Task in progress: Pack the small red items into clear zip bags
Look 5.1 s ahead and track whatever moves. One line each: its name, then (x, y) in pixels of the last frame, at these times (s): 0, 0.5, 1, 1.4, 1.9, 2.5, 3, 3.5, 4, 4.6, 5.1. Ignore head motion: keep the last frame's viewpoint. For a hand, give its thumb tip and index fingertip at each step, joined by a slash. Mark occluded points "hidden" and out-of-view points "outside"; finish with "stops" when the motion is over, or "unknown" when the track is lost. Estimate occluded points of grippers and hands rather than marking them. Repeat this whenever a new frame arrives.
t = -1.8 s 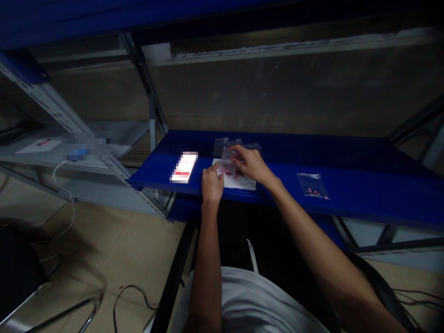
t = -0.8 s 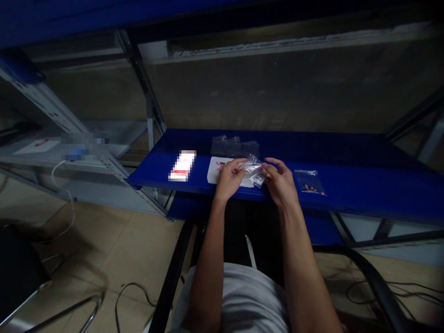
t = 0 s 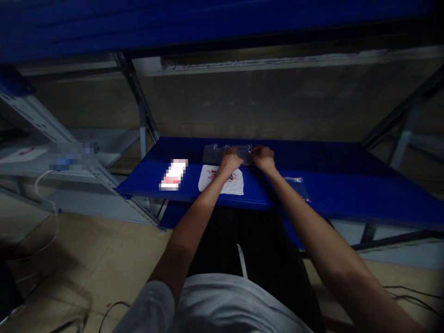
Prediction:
clear zip bag: (298, 188) (298, 188) (298, 188) (290, 187) (278, 185) (270, 173) (260, 177) (259, 175) (258, 175) stops
left hand: (241, 159)/(238, 151) (241, 155)/(239, 153) (279, 183)/(279, 187) (275, 183)/(273, 188) (270, 179)/(271, 179) (266, 182)/(268, 181) (266, 188)/(260, 187) (256, 183)/(256, 184) (253, 182)/(255, 184) (251, 182)/(252, 184) (249, 181)/(251, 184)
right hand: (253, 156)/(251, 152) (249, 153)/(254, 144) (318, 188)/(319, 185) (294, 190)/(297, 190) (279, 185)/(277, 185) (264, 173)/(265, 178) (256, 182)/(257, 181) (257, 178)/(256, 182) stops

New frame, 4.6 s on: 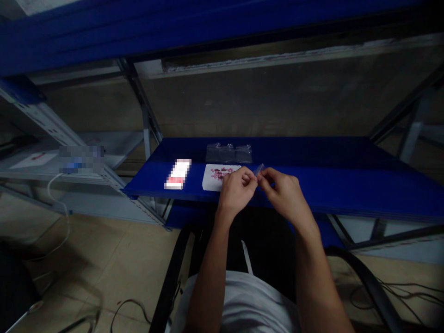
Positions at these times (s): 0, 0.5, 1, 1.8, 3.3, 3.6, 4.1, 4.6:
clear zip bag: (259, 172) (259, 172) (257, 174) (260, 174) (245, 175) (246, 177) (245, 180) (236, 174)
left hand: (254, 180)/(255, 181) (252, 178)/(254, 181) (249, 176)/(252, 177) (252, 175)/(262, 175) (245, 175)/(243, 170) (243, 180)/(243, 175) (242, 179)/(242, 174) (231, 175)/(232, 171)
right hand: (260, 177)/(257, 181) (260, 178)/(257, 181) (260, 178)/(262, 186) (260, 179)/(267, 190) (256, 177)/(256, 171) (253, 177)/(253, 173) (250, 180)/(253, 181) (244, 175)/(247, 173)

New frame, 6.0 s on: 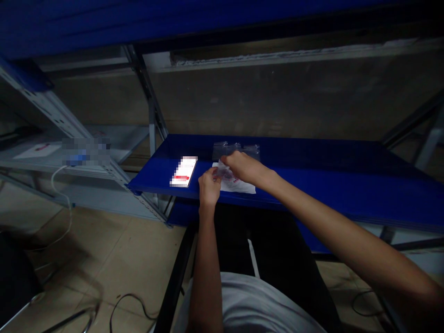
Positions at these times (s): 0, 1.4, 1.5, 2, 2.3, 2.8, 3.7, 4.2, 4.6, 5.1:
clear zip bag: (225, 170) (228, 169) (228, 167) (251, 160) (257, 162) (261, 168) (267, 169) (259, 155) (255, 151) (253, 152)
left hand: (220, 176)/(220, 168) (219, 177)/(219, 168) (219, 177)/(219, 168) (222, 170)/(226, 168) (247, 169)/(248, 171) (252, 174)/(250, 175) (261, 176)/(256, 171) (255, 164)/(254, 159) (246, 150)/(248, 149) (240, 151)/(242, 150)
right hand: (234, 166)/(226, 168) (232, 173)/(231, 171) (233, 171)/(232, 169) (247, 167)/(249, 166) (251, 171)/(254, 169) (268, 168)/(269, 167) (273, 172)/(280, 171) (268, 161)/(269, 159) (259, 153)/(262, 144) (265, 155)/(266, 149)

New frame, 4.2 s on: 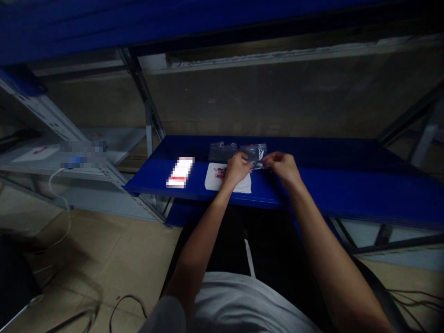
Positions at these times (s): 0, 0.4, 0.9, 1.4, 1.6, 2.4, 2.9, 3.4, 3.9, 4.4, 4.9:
clear zip bag: (254, 155) (251, 151) (248, 152) (248, 152) (248, 152) (248, 152) (249, 153) (253, 150) (249, 170) (249, 174) (240, 176)
left hand: (250, 164)/(249, 159) (242, 150)/(244, 149) (235, 151)/(237, 150) (205, 171)/(207, 173) (204, 171)/(207, 173) (200, 176)/(207, 175) (235, 155)/(240, 151) (244, 149)/(244, 149) (249, 178)/(249, 173) (247, 183)/(242, 170) (249, 189)/(246, 165)
right hand: (263, 161)/(264, 159) (255, 153)/(258, 143) (260, 155)/(262, 149) (271, 176)/(271, 176) (272, 177)/(271, 177) (268, 183)/(265, 179) (257, 155)/(259, 153) (259, 151)/(258, 152) (256, 174)/(260, 161) (258, 173)/(263, 174) (243, 180)/(248, 184)

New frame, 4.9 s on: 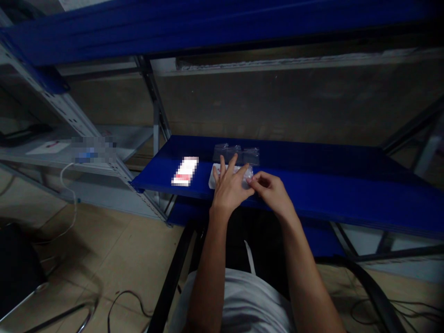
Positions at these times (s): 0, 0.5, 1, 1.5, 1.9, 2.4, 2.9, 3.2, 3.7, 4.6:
clear zip bag: (245, 177) (242, 180) (222, 182) (220, 181) (223, 185) (230, 188) (228, 188) (226, 187) (231, 189) (227, 188)
left hand: (253, 189)/(250, 166) (253, 188)/(247, 172) (231, 183)/(223, 172) (228, 184)/(220, 174) (235, 188)/(229, 176) (242, 191)/(239, 177) (240, 186)/(233, 176) (237, 186)/(231, 175) (241, 190)/(236, 178) (240, 188)/(235, 177)
right hand: (247, 180)/(252, 185) (246, 179)/(252, 189) (253, 181)/(252, 180) (243, 180)/(239, 179) (242, 177)/(241, 178) (238, 181)/(236, 184) (244, 179)/(243, 177) (245, 178)/(243, 178) (245, 181)/(242, 183) (256, 177)/(250, 175)

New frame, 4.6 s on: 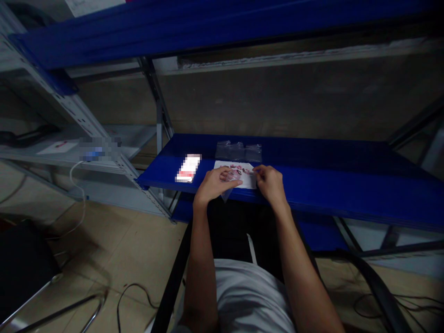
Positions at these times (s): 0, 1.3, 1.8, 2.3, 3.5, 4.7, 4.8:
right hand: (258, 173)/(253, 171) (248, 170)/(243, 174) (249, 171)/(246, 171) (247, 170)/(245, 171) (252, 169)/(249, 170) (250, 168)/(245, 169) (250, 167)/(246, 169)

